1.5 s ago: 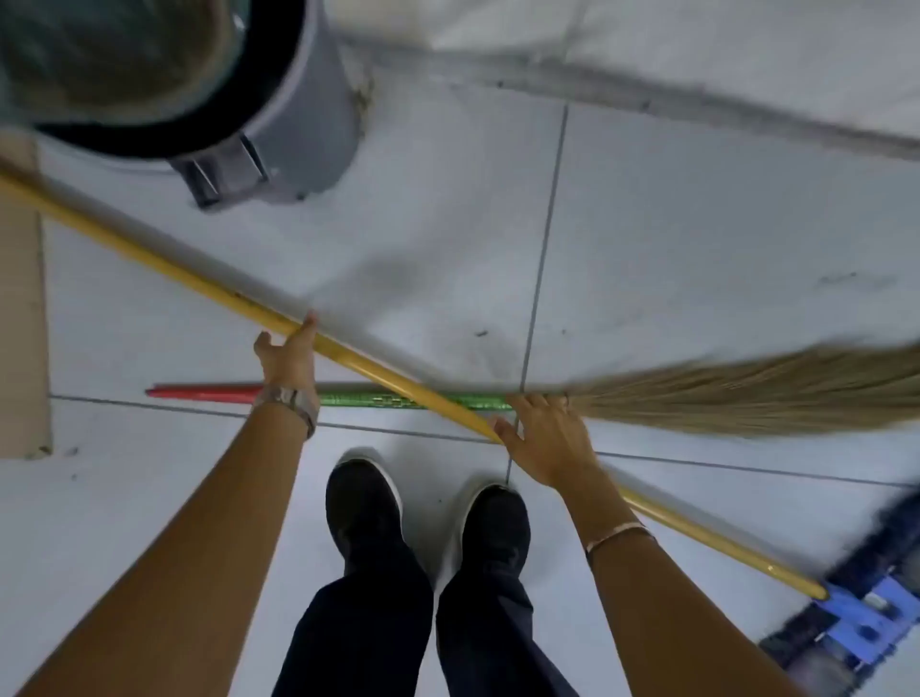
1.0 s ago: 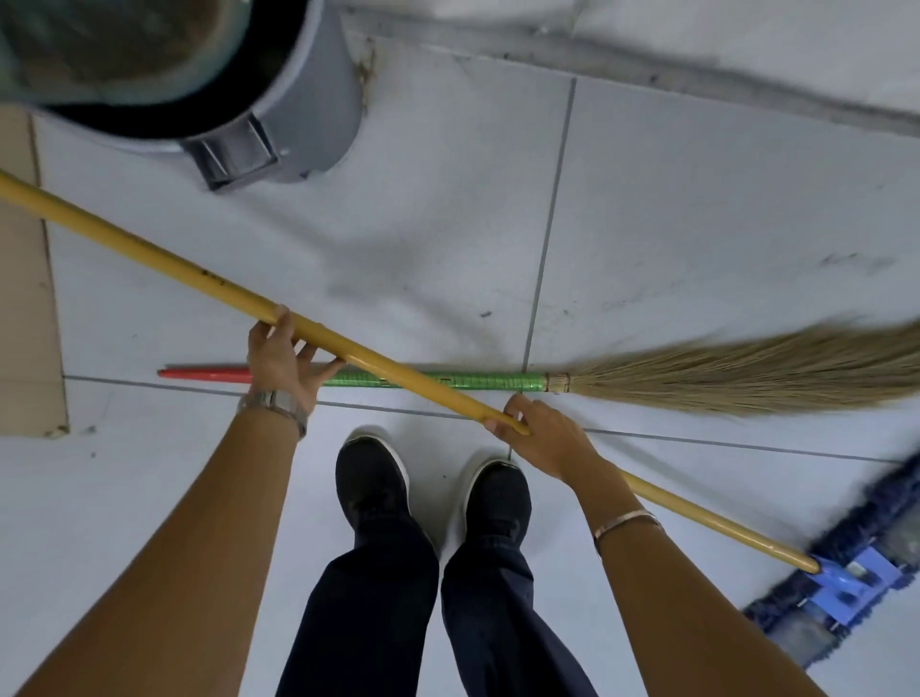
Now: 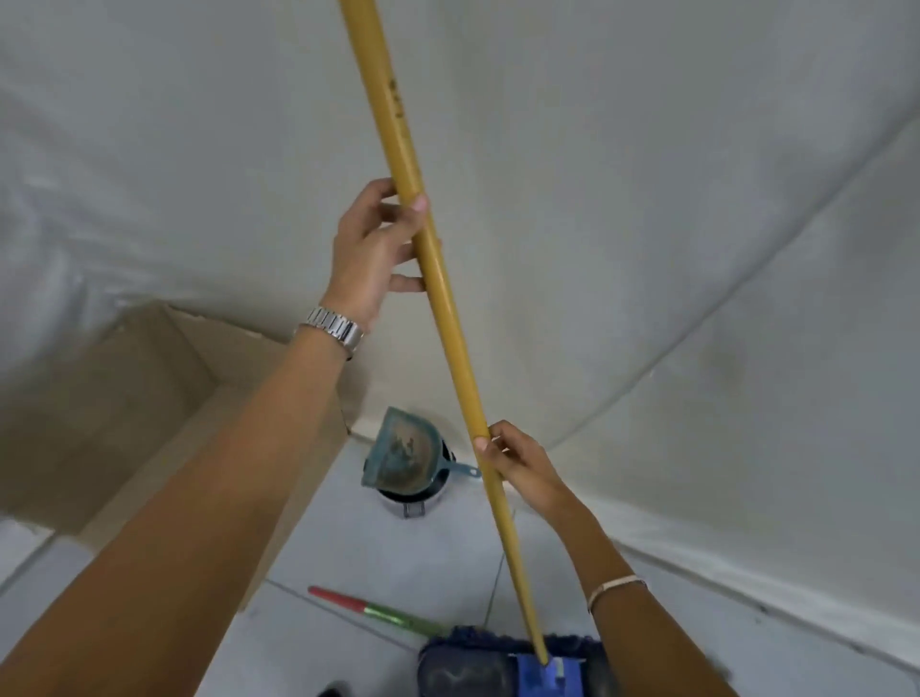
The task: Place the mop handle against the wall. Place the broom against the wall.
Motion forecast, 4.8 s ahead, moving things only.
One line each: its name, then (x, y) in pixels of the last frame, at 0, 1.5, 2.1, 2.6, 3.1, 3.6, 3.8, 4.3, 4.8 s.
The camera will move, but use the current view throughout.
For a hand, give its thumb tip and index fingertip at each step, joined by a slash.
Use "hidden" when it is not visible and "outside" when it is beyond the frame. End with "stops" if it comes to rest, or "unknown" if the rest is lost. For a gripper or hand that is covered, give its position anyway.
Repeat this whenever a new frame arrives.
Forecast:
blue flat mop with yellow handle: (471, 402) outside (82, 102) (63, 115) stops
grass broom with red and green handle: (431, 629) (431, 629) (431, 629) (431, 629) (431, 629) (431, 629) (431, 629) (431, 629) (454, 624)
left hand: (424, 195)/(421, 189) (113, 88)/(80, 9) (185, 102)/(170, 46) (141, 149)/(142, 95) (104, 199)/(106, 168) (263, 295)/(279, 255) (356, 380)/(367, 354) (370, 553)/(354, 535) (354, 602)/(351, 609)
right hand: (475, 438)/(482, 453) (183, 246)/(183, 246) (227, 246)/(225, 248) (226, 250)/(244, 250) (189, 256)/(223, 238) (358, 359)/(399, 344) (449, 441)/(476, 423) (446, 587)/(455, 570) (419, 631)/(426, 624)

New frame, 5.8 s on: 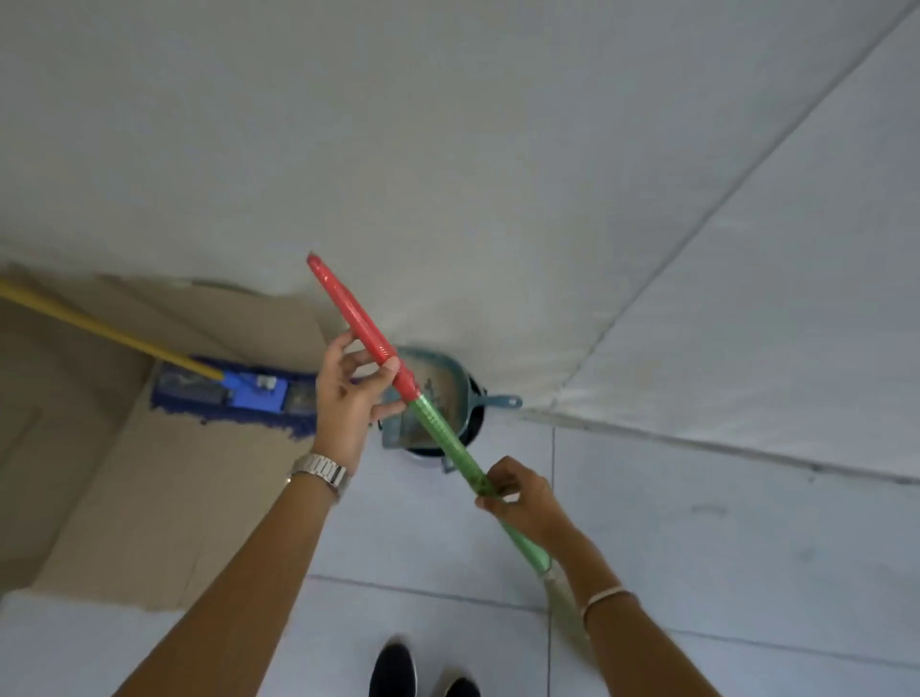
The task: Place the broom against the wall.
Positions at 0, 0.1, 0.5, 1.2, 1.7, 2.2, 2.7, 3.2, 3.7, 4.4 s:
grass broom with red and green handle: (543, 565) (546, 613) hidden hidden outside outside outside outside outside (67, 440)
left hand: (392, 367)/(371, 334) (377, 293)/(348, 241) unknown
right hand: (479, 507)/(489, 490) (465, 490)/(477, 472) (285, 457)/(302, 423) outside outside outside outside outside outside outside

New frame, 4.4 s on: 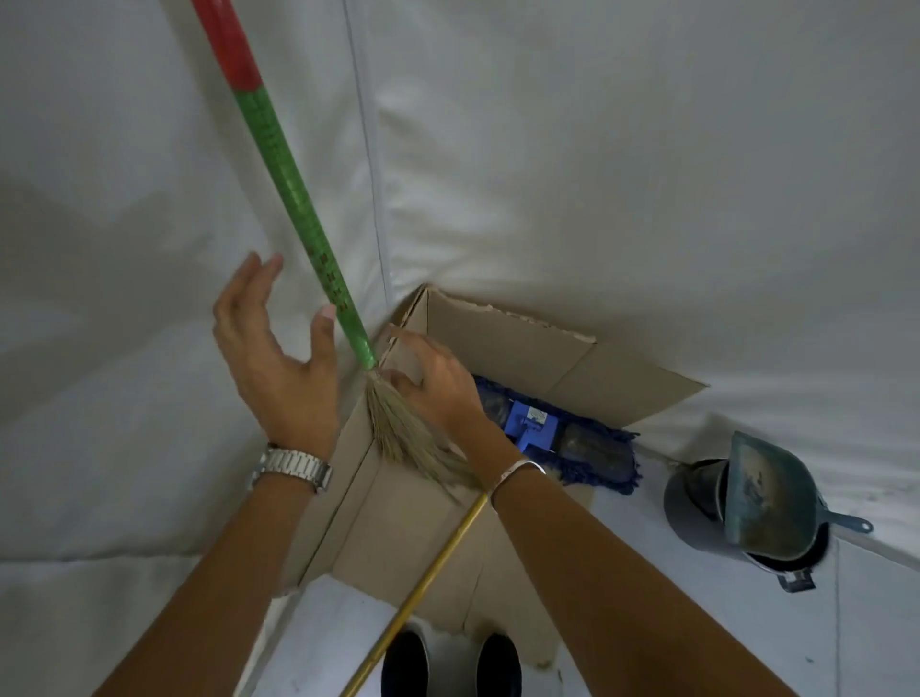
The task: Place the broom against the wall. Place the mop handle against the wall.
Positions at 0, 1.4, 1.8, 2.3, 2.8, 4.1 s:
blue flat mop with yellow handle: (391, 629) (353, 684) outside outside (617, 371) (703, 131)
left hand: (331, 301)/(274, 260) outside outside outside (516, 326)/(462, 298) (774, 19)/outside
right hand: (387, 372)/(390, 325) (372, 664)/(363, 647) (352, 693)/(336, 677) outside/(330, 694) (502, 400)/(503, 379) (637, 199)/(660, 194)

